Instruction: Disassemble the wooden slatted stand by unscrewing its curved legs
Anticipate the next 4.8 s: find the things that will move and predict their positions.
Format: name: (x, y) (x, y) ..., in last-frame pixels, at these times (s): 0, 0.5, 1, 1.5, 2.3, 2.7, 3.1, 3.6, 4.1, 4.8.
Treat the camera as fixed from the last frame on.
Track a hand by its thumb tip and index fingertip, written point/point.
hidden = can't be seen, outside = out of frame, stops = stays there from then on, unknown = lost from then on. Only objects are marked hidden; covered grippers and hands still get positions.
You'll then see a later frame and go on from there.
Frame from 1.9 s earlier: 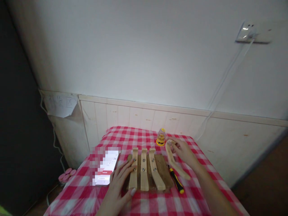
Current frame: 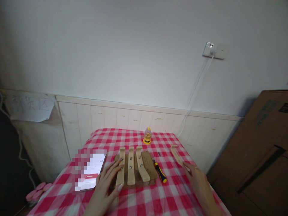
right hand: (184, 166)/(179, 164) (185, 170)/(182, 167) (140, 150)/(144, 155) (139, 154)/(138, 154) (141, 154)/(139, 154) (139, 152)/(140, 155) (140, 152)/(139, 155) (140, 153)/(140, 153) (141, 154)/(138, 155) (139, 155)/(141, 154)

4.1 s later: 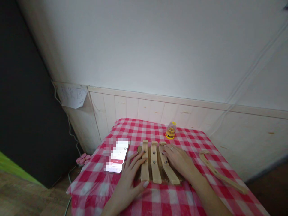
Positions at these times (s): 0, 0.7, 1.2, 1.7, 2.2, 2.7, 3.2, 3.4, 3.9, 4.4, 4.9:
small metal screw: (164, 151) (164, 152) (163, 151) (186, 143) (185, 150) hidden hidden hidden hidden hidden hidden
right hand: (165, 150)/(162, 151) (163, 151)/(165, 150) (165, 150)/(161, 152) (186, 143)/(183, 145) (187, 150)/(183, 152) (165, 154)/(171, 160) (162, 160)/(167, 164) (164, 161)/(166, 163) (163, 158)/(169, 163) (165, 161)/(167, 163) (163, 159)/(169, 163)

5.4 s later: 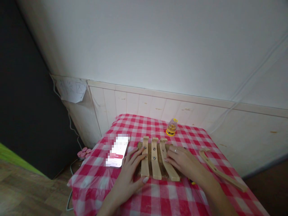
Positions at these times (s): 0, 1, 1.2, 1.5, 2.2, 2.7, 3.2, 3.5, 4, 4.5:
small metal screw: (166, 158) (166, 158) (166, 158) (166, 158) (166, 157) (165, 158) (165, 157) (166, 157) (181, 142) (183, 145)
right hand: (166, 156)/(166, 161) (166, 157)/(166, 160) (167, 157)/(165, 160) (168, 156)/(164, 160) (166, 156)/(167, 159) (167, 156)/(161, 156) (165, 155)/(167, 157) (166, 153)/(163, 157) (181, 143)/(175, 141) (185, 146)/(181, 145)

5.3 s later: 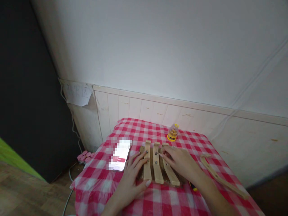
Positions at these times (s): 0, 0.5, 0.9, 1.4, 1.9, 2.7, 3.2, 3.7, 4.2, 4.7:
curved wooden leg: (168, 169) (169, 171) (170, 173) (171, 171) (170, 167) (212, 175) (213, 177) (209, 168) (211, 174) (212, 175)
left hand: (150, 178)/(149, 160) (150, 178)/(149, 160) (151, 178)/(150, 160) (151, 179)/(150, 160) (149, 177)/(149, 159) (146, 174)/(149, 160) stops
right hand: (162, 153)/(162, 155) (155, 149)/(156, 151) (154, 150)/(155, 149) (157, 151)/(158, 152) (170, 145)/(165, 144) (201, 154)/(195, 155) (207, 157)/(200, 152) (204, 164)/(197, 153) (218, 183)/(210, 176) (177, 158)/(176, 159)

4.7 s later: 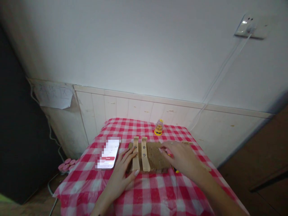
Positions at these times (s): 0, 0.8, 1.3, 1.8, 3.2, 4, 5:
right hand: (161, 147)/(161, 148) (142, 145)/(143, 146) (141, 146)/(144, 143) (145, 146)/(142, 143) (147, 145)/(142, 143) stops

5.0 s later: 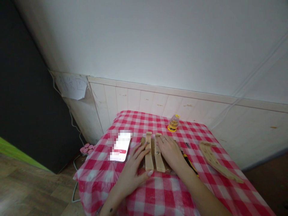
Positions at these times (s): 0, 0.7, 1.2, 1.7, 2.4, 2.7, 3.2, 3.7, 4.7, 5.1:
small metal screw: (158, 143) (158, 143) (158, 143) (158, 142) (158, 143) (158, 142) (174, 134) (187, 144) hidden hidden
right hand: (159, 141)/(156, 139) (157, 141)/(158, 140) (162, 143)/(155, 140) (158, 142)/(157, 141) (159, 143)/(155, 140) (159, 141)/(159, 140) (176, 135)/(174, 135) (188, 141)/(190, 145) (152, 151)/(158, 153) (154, 150)/(155, 153)

